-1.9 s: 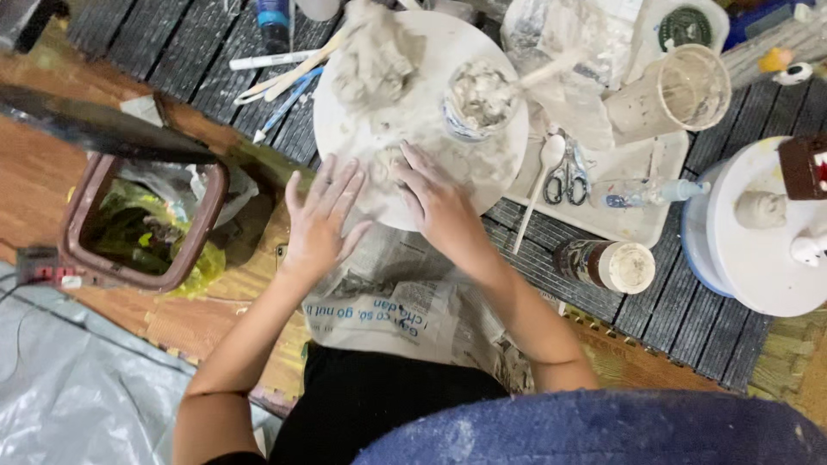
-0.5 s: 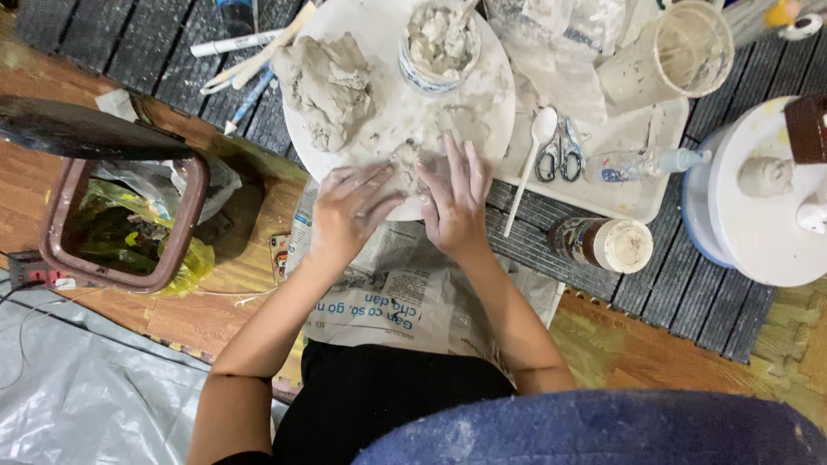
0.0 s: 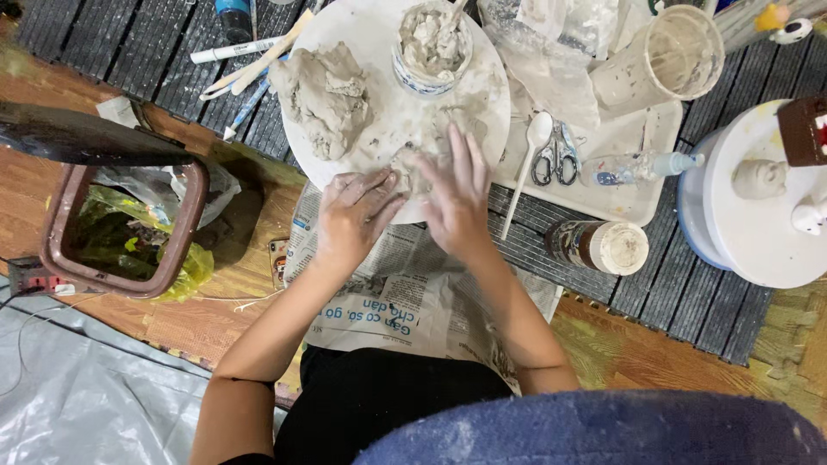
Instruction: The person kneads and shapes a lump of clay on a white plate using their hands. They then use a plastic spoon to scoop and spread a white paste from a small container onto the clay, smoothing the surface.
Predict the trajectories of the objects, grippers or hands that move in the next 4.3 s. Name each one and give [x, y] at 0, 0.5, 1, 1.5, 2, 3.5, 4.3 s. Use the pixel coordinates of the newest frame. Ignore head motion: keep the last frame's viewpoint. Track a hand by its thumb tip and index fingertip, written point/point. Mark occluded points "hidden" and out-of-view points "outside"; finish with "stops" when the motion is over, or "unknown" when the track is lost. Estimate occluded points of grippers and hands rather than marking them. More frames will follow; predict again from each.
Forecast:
left hand: [402, 201]/[393, 177] [398, 198]/[392, 172] [400, 201]/[393, 190] [407, 206]/[388, 175] [427, 213]/[390, 153] [387, 200]/[378, 166] [388, 183]/[383, 164]
right hand: [426, 192]/[413, 164] [430, 191]/[423, 174] [427, 200]/[424, 181] [405, 181]/[411, 155] [438, 162]/[433, 130] [414, 186]/[393, 171] [426, 193]/[408, 190]

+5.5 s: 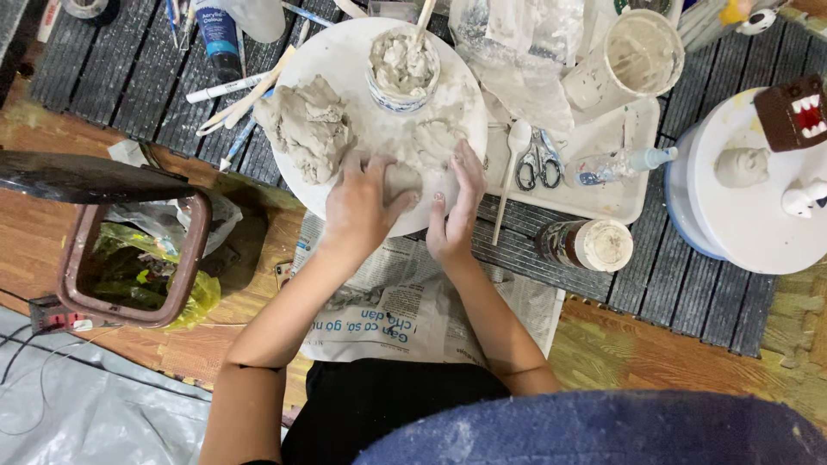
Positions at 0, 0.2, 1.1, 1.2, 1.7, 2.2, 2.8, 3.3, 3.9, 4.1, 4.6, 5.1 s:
small flattened clay piece: [402, 182] [402, 179] [418, 203] [422, 193] [423, 180] [427, 174] [425, 179] [394, 184] [357, 173] [354, 171] [343, 163] [348, 167]
long white plastic spoon: [509, 174] [509, 174] [509, 174] [509, 174] [509, 174] [509, 174] [509, 174] [509, 174] [509, 174] [509, 174] [509, 174] [551, 134]
clay-coated wooden sculpting tool: [424, 19] [424, 19] [424, 19] [424, 19] [424, 19] [424, 19] [424, 19] [424, 19] [450, 17] [460, 17] [460, 100] [460, 100]
left hand: [413, 198]/[389, 157] [417, 196]/[386, 155] [411, 215]/[408, 173] [407, 211]/[406, 175] [410, 189]/[404, 182] [411, 190]/[404, 170] [413, 195]/[408, 177] [368, 175]/[386, 160] [339, 170]/[354, 150] [349, 174]/[349, 147] [343, 163]/[337, 137] [349, 170]/[345, 145]
right hand: [439, 192]/[451, 157] [440, 193]/[448, 158] [436, 203]/[439, 176] [438, 197]/[442, 173] [426, 193]/[436, 166] [427, 191]/[435, 163] [433, 180]/[431, 172] [453, 156]/[438, 134] [435, 14]/[444, 16] [478, 10]/[473, 8] [555, 141]/[565, 125] [568, 198]/[571, 182]

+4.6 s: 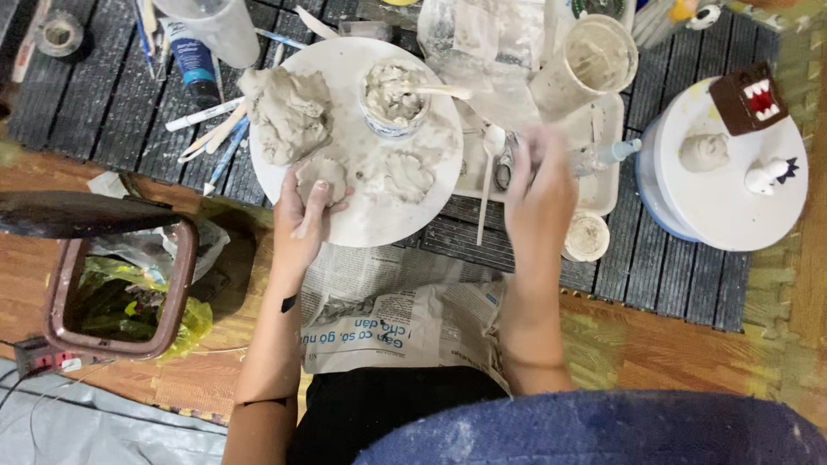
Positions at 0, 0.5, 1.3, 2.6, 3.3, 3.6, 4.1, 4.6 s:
long white plastic spoon: [487, 178] [516, 136] [433, 127] [428, 58] [407, 70] [402, 77] [432, 82] [428, 82]
left hand: [321, 180]/[314, 155] [328, 185]/[322, 163] [335, 193]/[328, 167] [404, 149]/[325, 62] [404, 153]/[332, 75] [405, 152]/[336, 74] stops
right hand: [521, 142]/[529, 126] [540, 196]/[541, 180] [486, 132]/[459, 138] [435, 32]/[428, 40] [417, 45]/[413, 45] [403, 61]/[406, 49] [441, 59]/[433, 61] [440, 51]/[432, 72]

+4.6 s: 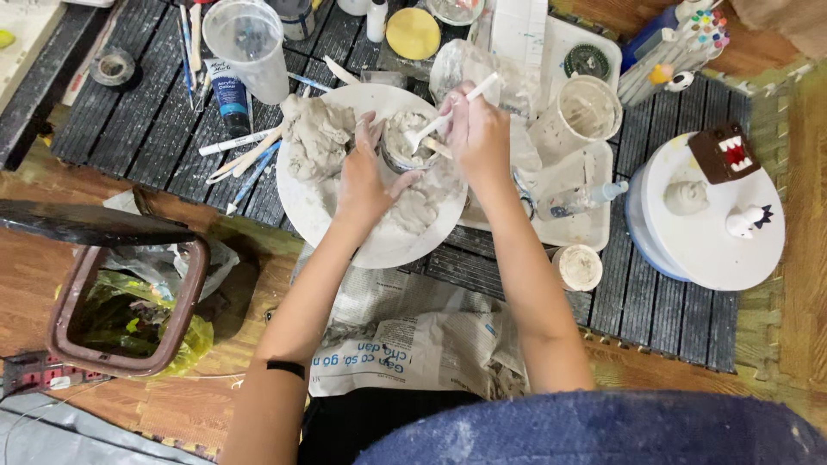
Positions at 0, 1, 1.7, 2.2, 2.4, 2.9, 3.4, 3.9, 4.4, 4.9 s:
long white plastic spoon: [447, 115] [467, 114] [502, 225] [481, 227] [477, 233] [460, 245] [450, 251] [458, 243] [484, 229] [391, 230]
left hand: [422, 175]/[369, 109] [422, 176]/[367, 107] [341, 208]/[322, 188] [359, 215]/[320, 180] [358, 215]/[317, 180] [373, 220]/[316, 176] [376, 221]/[316, 174] [376, 224]/[314, 175] [377, 231]/[371, 227] [396, 231]/[414, 238]
right hand: [459, 91]/[450, 108] [497, 89]/[474, 109] [533, 233]/[521, 225] [511, 246]/[500, 235] [505, 250]/[495, 240] [475, 260]/[464, 254] [465, 270]/[456, 269] [489, 269]/[474, 262] [517, 252]/[503, 240] [425, 264]/[431, 257]

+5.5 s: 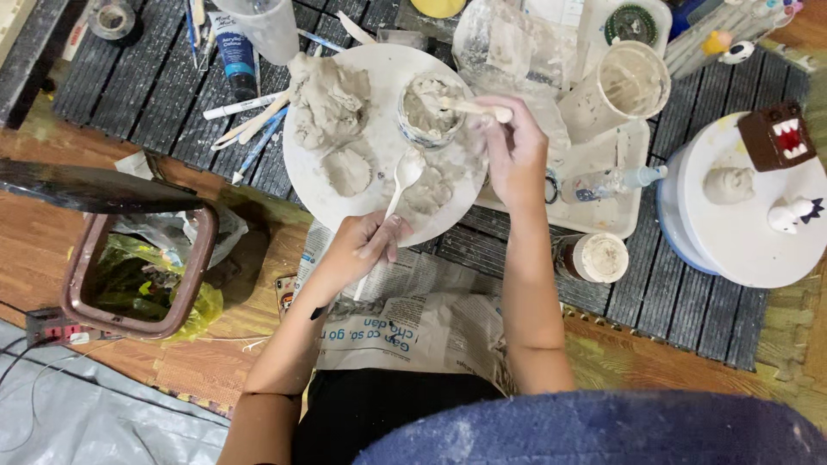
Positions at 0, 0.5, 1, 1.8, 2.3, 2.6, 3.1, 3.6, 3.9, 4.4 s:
long white plastic spoon: [389, 213] [381, 217] [386, 224] [364, 228] [368, 221] [372, 222] [388, 223] [411, 209] [405, 210] [413, 205]
clay-coated wooden sculpting tool: [470, 107] [505, 143] [466, 216] [469, 202] [467, 214] [481, 202] [480, 190] [434, 208] [428, 203] hidden
left hand: [393, 216]/[405, 235] [381, 218]/[399, 241] [382, 227]/[396, 249] [363, 230]/[379, 250] [371, 225]/[381, 241] [375, 225]/[385, 240] [386, 237]/[396, 233] [437, 227]/[430, 214] [422, 231]/[409, 219] [420, 228]/[406, 204]
right hand: [484, 119]/[480, 101] [551, 148]/[533, 146] [505, 226]/[501, 219] [500, 222]/[493, 210] [493, 234]/[493, 229] [510, 209]/[505, 205] [513, 190]/[502, 187] [439, 248]/[438, 243] [425, 237]/[441, 224] [410, 219]/[418, 204]

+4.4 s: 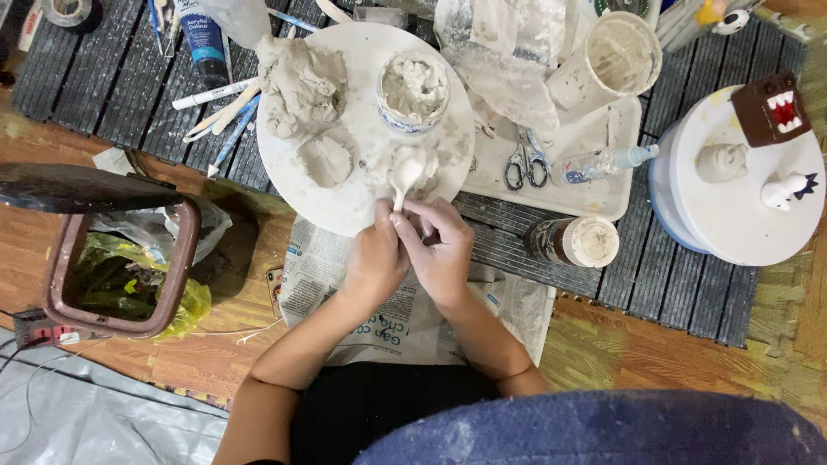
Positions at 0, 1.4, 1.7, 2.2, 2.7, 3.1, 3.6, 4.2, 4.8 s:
long white plastic spoon: [399, 201] [451, 203] [463, 204] [476, 202] [477, 202] [465, 209] [467, 205] [482, 190] [505, 160]
clay-coated wooden sculpting tool: hidden [397, 211] [378, 204] [374, 200] [374, 200] [365, 195] [368, 195] [367, 194] [378, 137]
left hand: [408, 225]/[392, 200] [396, 236]/[393, 222] [376, 230]/[373, 217] [372, 228]/[368, 216] [371, 228]/[365, 216] [361, 225]/[355, 212] [362, 224]/[358, 212] [362, 224]/[358, 213] [360, 169]/[358, 154]
right hand: [396, 217]/[404, 201] [456, 213]/[458, 205] [463, 204]/[465, 189] [468, 198]/[465, 191] [470, 194]/[466, 187] [469, 211]/[461, 205] [465, 204]/[457, 198] [474, 187]/[467, 183] [512, 168]/[508, 150]

